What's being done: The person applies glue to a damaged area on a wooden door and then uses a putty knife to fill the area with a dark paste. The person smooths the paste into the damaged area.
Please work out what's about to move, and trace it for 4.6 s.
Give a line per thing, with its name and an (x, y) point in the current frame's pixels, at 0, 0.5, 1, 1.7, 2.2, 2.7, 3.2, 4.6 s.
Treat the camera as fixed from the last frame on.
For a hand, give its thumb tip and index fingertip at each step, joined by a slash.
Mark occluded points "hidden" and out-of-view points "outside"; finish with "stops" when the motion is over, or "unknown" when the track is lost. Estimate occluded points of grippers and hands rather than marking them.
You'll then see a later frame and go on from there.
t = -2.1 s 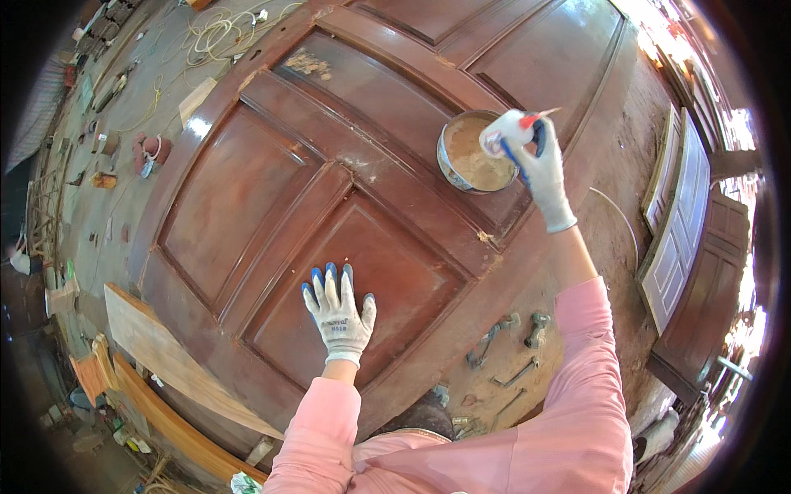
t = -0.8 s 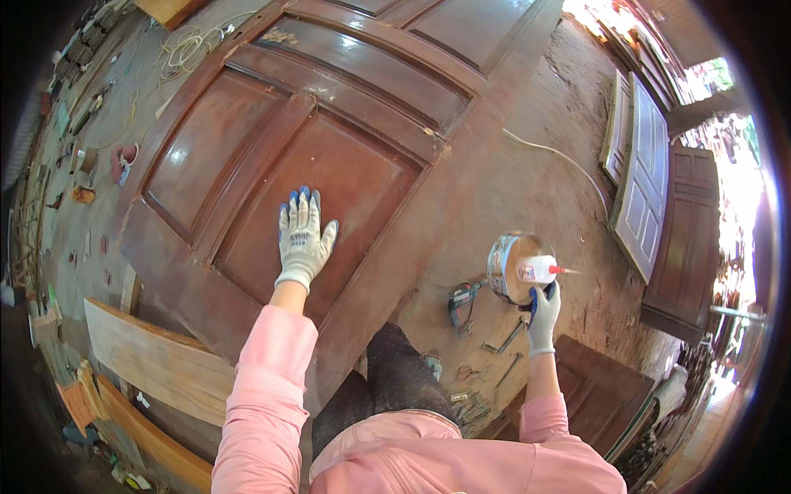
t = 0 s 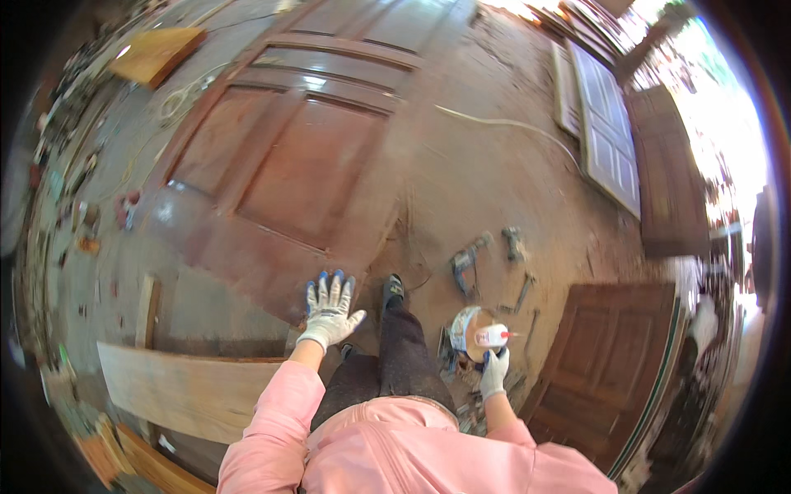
white glue bottle with red nozzle: (492, 336) (477, 351) (465, 340) (462, 317) (456, 298) hidden hidden hidden
round metal tin of sawdust: (475, 333) (464, 344) (457, 333) (455, 312) (450, 295) hidden hidden hidden
left hand: (362, 315)/(347, 278) (334, 317)/(325, 275) (296, 349)/(272, 319) (311, 359)/(307, 345) (342, 347)/(328, 303) (365, 341)/(356, 311) (226, 461)/(223, 457) (147, 233)/(151, 225)
right hand: (487, 349)/(495, 339) (469, 361)/(479, 359) (456, 344)/(467, 343) (456, 323)/(461, 321) (446, 310)/(444, 312) (279, 269)/(276, 250) (271, 280)/(268, 249) (174, 160)/(176, 144)

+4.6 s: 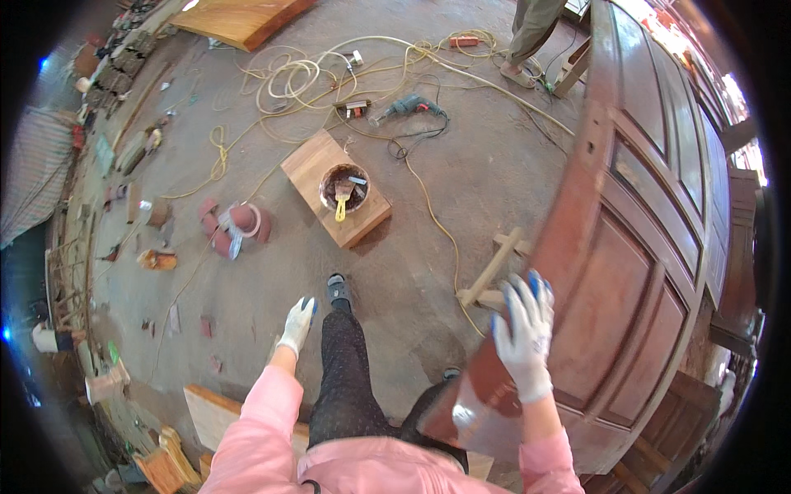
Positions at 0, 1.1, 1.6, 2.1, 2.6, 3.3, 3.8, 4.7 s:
round tub of dark paste: (345, 189) (353, 187) (377, 192) (397, 229) (438, 211) (369, 248) (306, 201) (348, 161)
wide scraper with yellow handle: (342, 198) (356, 207) (406, 210) (411, 199) (416, 191) (426, 236) (426, 236) hidden
narrow silver putty blade: (357, 180) (331, 138) (353, 121) hidden hidden (408, 186) (332, 187) (352, 115)
narrow brown-stained putty blade: hidden (372, 196) (389, 188) (415, 253) (453, 233) (384, 261) (378, 227) (367, 166)
left hand: (308, 314)/(312, 299) (338, 218)/(339, 217) (347, 221)/(355, 216) (357, 233)/(368, 234) (387, 236)/(397, 233) (333, 276)/(339, 267) (293, 232)/(294, 228) (322, 192)/(328, 189)
right hand: (501, 313)/(509, 284) (340, 216)/(356, 199) (393, 200)/(400, 188) (390, 175)/(393, 175) (475, 205)/(477, 192) (462, 220)/(466, 222) (425, 264)/(443, 260) (379, 162)/(379, 148)

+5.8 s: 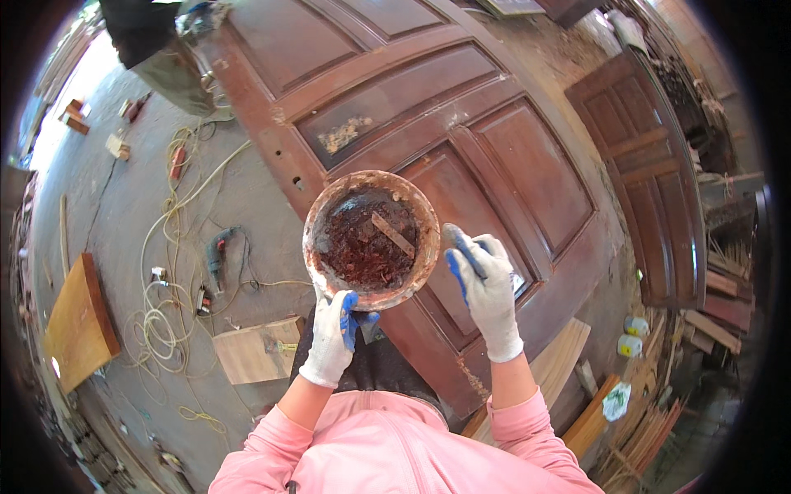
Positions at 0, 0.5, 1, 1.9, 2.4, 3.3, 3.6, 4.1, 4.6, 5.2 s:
round tub of dark paste: (371, 241) (373, 242) (372, 239) (374, 232) (374, 232) (374, 232) (374, 232) (374, 232) (385, 234) (389, 234)
narrow silver putty blade: (450, 232) (443, 239) (436, 246) (457, 281) (466, 281) (488, 276) (489, 274) (438, 255) hidden hidden
narrow brown-stained putty blade: (393, 235) (392, 232) (397, 239) hidden hidden (363, 150) (363, 152) (365, 151) (380, 153) (386, 153)
left hand: (346, 289)/(348, 276) (333, 292)/(328, 262) (332, 290)/(334, 264) (397, 254)/(402, 249) (406, 251)/(408, 250) (354, 149)/(356, 135) (353, 146)/(353, 131) (305, 200)/(308, 163) (319, 271)/(325, 218) (323, 279)/(335, 244)
right hand: (454, 250)/(454, 229) (374, 262)/(378, 247) (441, 260)/(444, 252) (464, 292)/(469, 295) (475, 295)/(480, 295) (496, 295)/(502, 295) (496, 291)/(501, 293) (449, 276)/(454, 275) (387, 252)/(394, 248) (389, 236)/(391, 235)

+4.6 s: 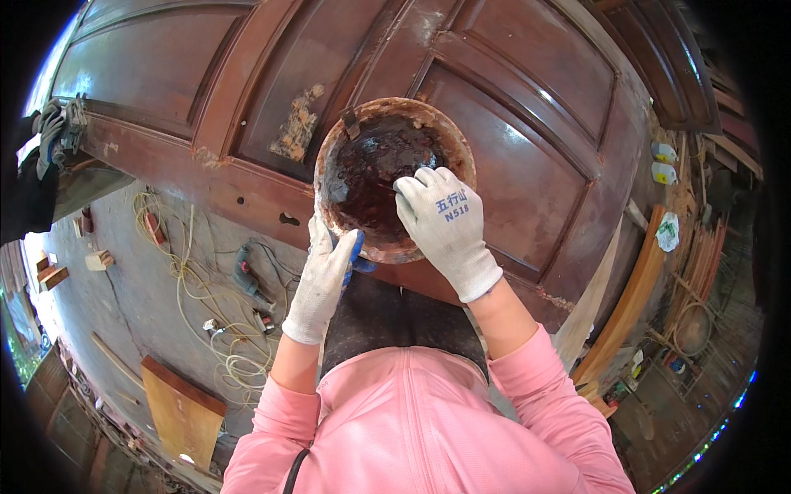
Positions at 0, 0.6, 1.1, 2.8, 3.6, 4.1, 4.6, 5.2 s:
round tub of dark paste: (394, 180) (397, 179) (397, 178) (383, 175) (359, 188) (371, 176) (386, 147) (327, 70)
narrow silver putty blade: hidden hidden hidden (500, 111) (441, 55) (446, 53) stops
narrow brown-stained putty blade: (351, 123) (355, 119) (357, 116) (325, 122) (289, 148) (301, 138) (321, 108) (238, 89)
left hand: (359, 245)/(340, 200) (365, 247)/(359, 216) (361, 246)/(342, 197) (335, 240)/(330, 216) (290, 226)/(276, 209) (291, 225)/(286, 199) (406, 208)/(434, 203) (450, 109)/(438, 84)
right hand: (403, 200)/(407, 194) (397, 185)/(399, 183) (403, 178)/(402, 171) (523, 129)/(511, 122) (460, 76)/(455, 54) (465, 67)/(461, 52) (468, 65)/(461, 47) (464, 72)/(457, 51)

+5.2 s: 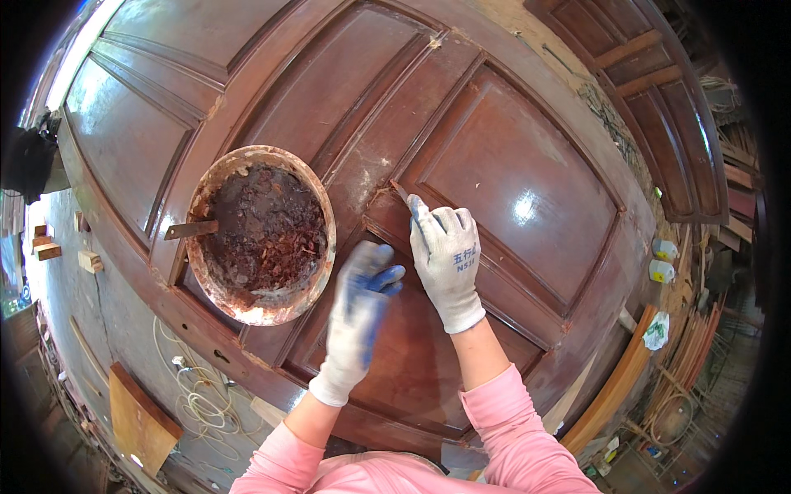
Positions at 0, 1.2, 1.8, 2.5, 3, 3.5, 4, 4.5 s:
narrow silver putty blade: (402, 193) (411, 187) (414, 197) (422, 186) (416, 180) (411, 175) (411, 184) (408, 185)
left hand: (374, 291)/(377, 250) (406, 271)/(407, 231) stops
right hand: (420, 223)/(416, 199) (430, 220)/(422, 191) (433, 229)/(423, 204) (442, 198)/(441, 191) (415, 165)/(430, 163) (417, 157)/(433, 159) (426, 181)/(433, 184) (424, 196)/(430, 195)

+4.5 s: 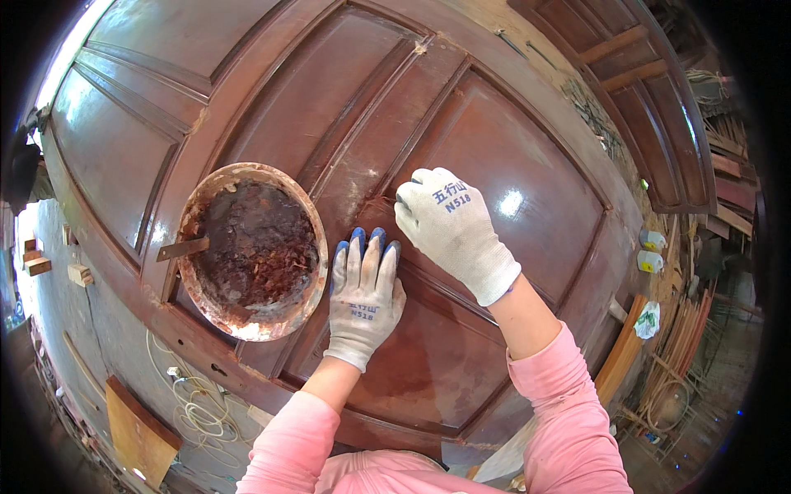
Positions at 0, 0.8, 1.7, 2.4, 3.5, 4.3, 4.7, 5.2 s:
narrow silver putty blade: (388, 200) hidden (300, 219) (392, 205) (385, 197) (393, 197) (390, 195) (387, 193)
left hand: (391, 282)/(390, 244) (419, 271)/(411, 234) (404, 271)/(401, 238) (386, 280)/(387, 241) (392, 282)/(387, 245) (393, 282)/(392, 241) stops
right hand: (404, 210)/(410, 209) (272, 251)/(276, 244) (333, 206)/(330, 199) (409, 229)/(408, 208) (391, 207)/(399, 206) (407, 189)/(411, 193) (389, 190)/(397, 193) (399, 187)/(402, 189)

